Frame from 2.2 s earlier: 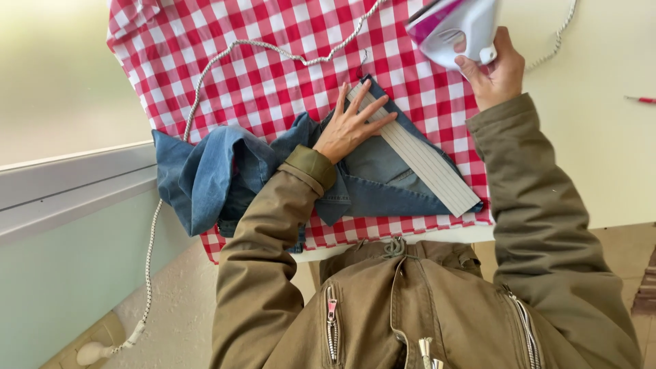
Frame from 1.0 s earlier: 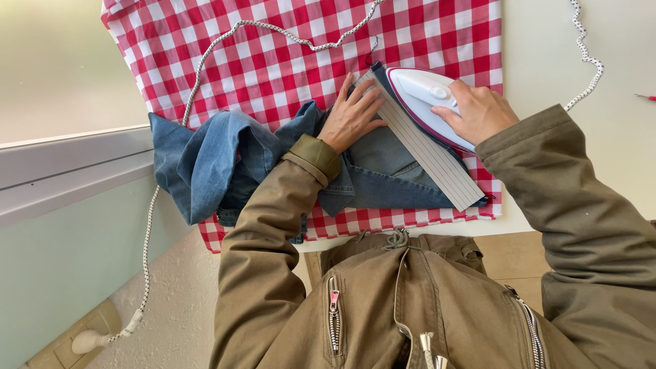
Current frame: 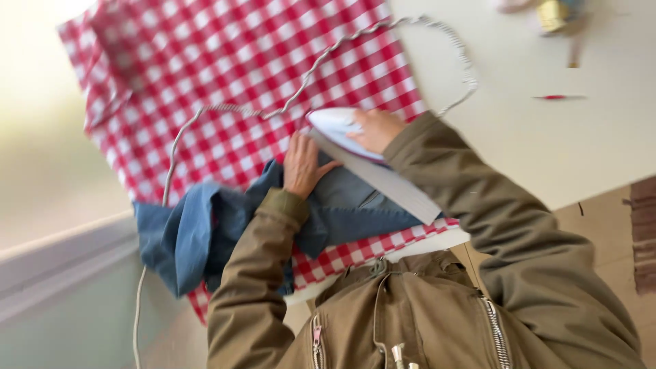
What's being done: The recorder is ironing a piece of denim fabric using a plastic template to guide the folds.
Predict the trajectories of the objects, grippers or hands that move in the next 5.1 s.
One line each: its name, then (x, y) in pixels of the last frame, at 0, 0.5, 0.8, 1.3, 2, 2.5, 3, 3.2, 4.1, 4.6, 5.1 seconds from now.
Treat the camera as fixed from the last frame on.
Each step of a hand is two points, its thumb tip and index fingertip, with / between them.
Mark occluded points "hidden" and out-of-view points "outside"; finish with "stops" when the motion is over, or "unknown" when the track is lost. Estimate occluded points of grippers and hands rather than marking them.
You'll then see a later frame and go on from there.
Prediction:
left hand: (339, 163)/(315, 143) (341, 161)/(317, 159) (341, 161)/(317, 160) (343, 162)/(319, 162) (342, 160)/(318, 161) (343, 160)/(319, 160) (343, 160)/(318, 160) (343, 160)/(319, 161) (343, 161)/(318, 164) (343, 160)/(319, 162) (353, 184)/(344, 175)

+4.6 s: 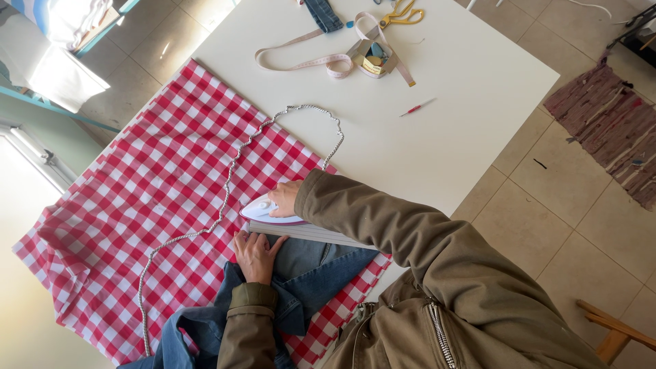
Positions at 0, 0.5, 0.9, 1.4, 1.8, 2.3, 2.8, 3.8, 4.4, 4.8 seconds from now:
left hand: (285, 237)/(264, 249) (293, 254)/(283, 250) outside outside outside (295, 254)/(264, 238) stops

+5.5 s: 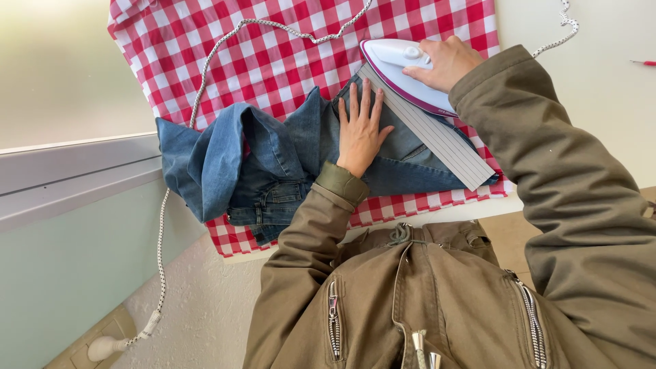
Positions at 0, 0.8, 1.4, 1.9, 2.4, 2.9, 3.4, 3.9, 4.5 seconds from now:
white and purple clothes iron: (408, 74) outside (451, 21) (448, 26) stops
lined grey template strip: (424, 128) (424, 128) (424, 128) (421, 132) (435, 143) (431, 142) (398, 121) (416, 126) (421, 133)
blue denim jeans: (305, 154) (305, 154) (305, 154) (318, 157) (330, 168) (322, 164) (328, 160) stops
left hand: (392, 129)/(381, 87) (390, 130)/(380, 87) (401, 136)/(400, 96) (419, 201)/(421, 194) (447, 220)/(455, 210) (381, 127)/(360, 114) (352, 97)/(344, 101) (393, 129)/(395, 100) (419, 172)/(443, 138)
right hand: (407, 71)/(422, 49) outside (442, 38)/(450, 31) (482, 173)/(487, 162) (461, 198)/(462, 188) (451, 202)/(455, 191) (423, 168)/(441, 144) (444, 173)/(455, 149) (499, 167)/(508, 163)

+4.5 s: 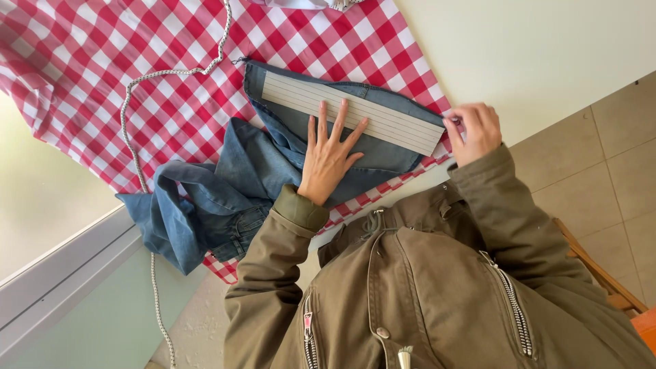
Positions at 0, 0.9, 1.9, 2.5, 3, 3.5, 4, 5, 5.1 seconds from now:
lined grey template strip: (353, 113) (341, 111) (339, 110) stops
left hand: (362, 156)/(368, 117) (336, 132)/(338, 108) (329, 128)/(329, 95) (307, 107)/(298, 69) (317, 119)/(313, 79) (323, 116)/(333, 84) (303, 108)/(341, 91) (335, 118)/(355, 94) (335, 117)/(355, 94)
right hand: (445, 122)/(451, 115) (357, 99)/(353, 96) (353, 96)/(357, 96) (353, 97)/(355, 99) (353, 101)/(351, 98) (359, 101)/(349, 95) (358, 103)/(352, 99) (362, 100)/(363, 98) (363, 99)/(365, 100)

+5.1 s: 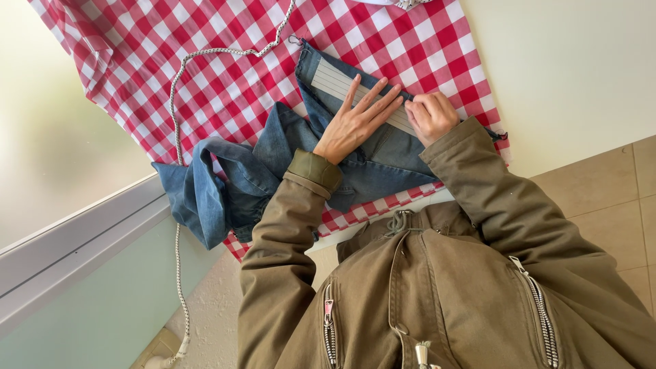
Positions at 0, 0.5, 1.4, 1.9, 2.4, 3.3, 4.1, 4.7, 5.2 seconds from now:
lined grey template strip: (385, 107) (388, 106) (390, 108) (391, 106) (395, 106) (400, 111) (399, 112) stops
left hand: (379, 117)/(405, 96) (380, 118)/(403, 95) (381, 119)/(404, 95) (386, 122)/(415, 101) (384, 122)/(414, 101) (407, 130)/(418, 103) stops
right hand: (410, 103)/(413, 104) (409, 123)/(410, 105) (409, 133)/(412, 107) (410, 131)/(413, 108) (431, 115)/(433, 107) (483, 129)/(486, 120) (485, 146)/(484, 143) (438, 120)/(442, 117) (437, 122)/(437, 120)

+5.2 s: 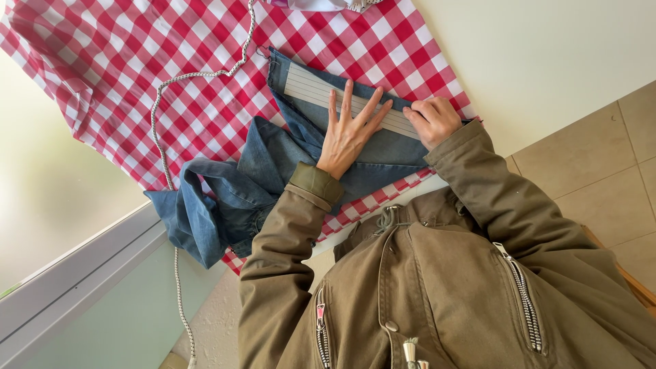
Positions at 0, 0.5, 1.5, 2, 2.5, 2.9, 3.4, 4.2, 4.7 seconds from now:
left hand: (380, 127)/(392, 101) (381, 128)/(380, 97) (345, 115)/(324, 71) (286, 82)/(277, 51) (283, 81)/(288, 60) (281, 86)/(287, 63) (280, 89)/(284, 65) (372, 133)/(371, 100) (374, 125)/(377, 96)
right hand: (408, 114)/(408, 111) (392, 126)/(386, 99) (384, 131)/(380, 102) (384, 129)/(380, 102) (376, 128)/(375, 98) (377, 128)/(375, 99) (378, 128)/(376, 99) (385, 127)/(383, 101) (384, 102)/(387, 102)

